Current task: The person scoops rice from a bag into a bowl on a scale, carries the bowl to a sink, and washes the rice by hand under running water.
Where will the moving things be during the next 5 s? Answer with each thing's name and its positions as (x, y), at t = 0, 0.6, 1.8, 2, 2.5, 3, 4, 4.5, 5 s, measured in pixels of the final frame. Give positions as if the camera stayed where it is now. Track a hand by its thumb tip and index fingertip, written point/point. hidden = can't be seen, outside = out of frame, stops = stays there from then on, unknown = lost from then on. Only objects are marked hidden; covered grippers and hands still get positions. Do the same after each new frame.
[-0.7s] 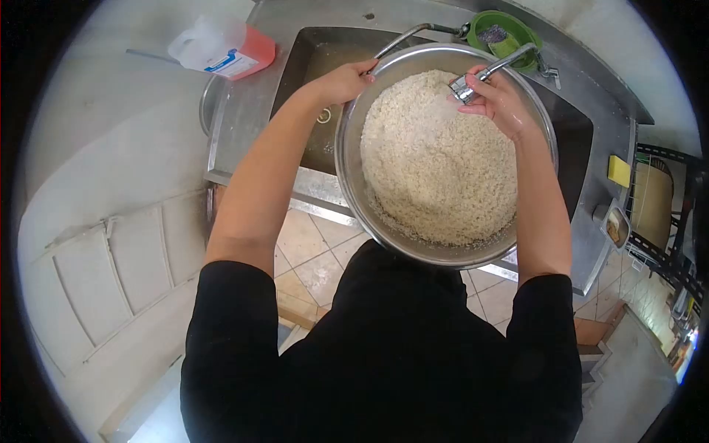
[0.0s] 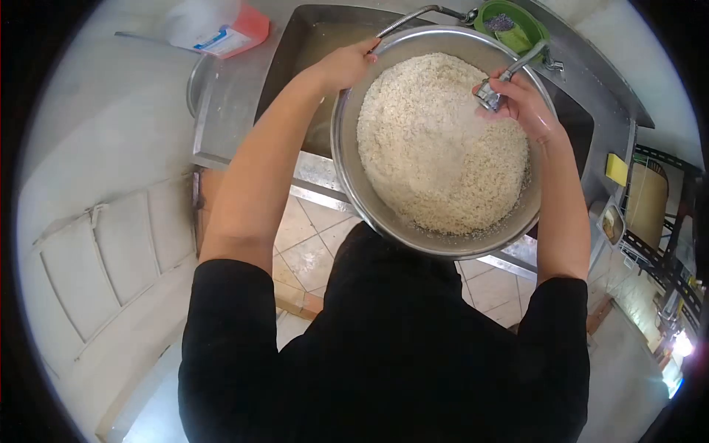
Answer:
large steel colander of rice: (443, 143) (446, 141) (445, 132) (446, 131) (446, 130) (446, 128) (437, 117) stops
chrome flexible faucet sprayer: (493, 93) (516, 121) (538, 63) (535, 69) (542, 50) (557, 48) (501, 67) (492, 90) (498, 78)
left hand: (375, 50)/(377, 35) (355, 63)/(357, 47) (341, 79)/(336, 61) (342, 78)/(337, 59) (340, 83)/(335, 64) (338, 86)/(331, 68) (341, 119)/(334, 83) (418, 96)/(407, 63) (423, 98)/(422, 65)
right hand: (488, 76)/(486, 75) (506, 109)/(509, 102) (531, 68)/(533, 58) (526, 67)/(529, 60) (534, 35)/(537, 30) (551, 39)/(559, 32) (500, 59)/(508, 52) (491, 86)/(501, 77) (499, 70)/(508, 62)

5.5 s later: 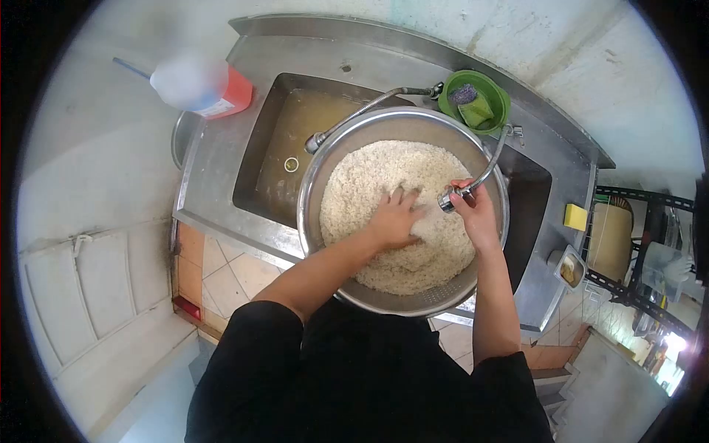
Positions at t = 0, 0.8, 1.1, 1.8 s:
chrome flexible faucet sprayer: (451, 198) (464, 208) (469, 213) (472, 215)
left hand: (419, 233)/(427, 203) (420, 234)/(420, 219) (449, 214)/(455, 193) (469, 190)/(474, 180)
right hand: (452, 193)/(459, 182) (463, 205)/(471, 192) (471, 208)/(477, 197) (472, 209)/(479, 198)

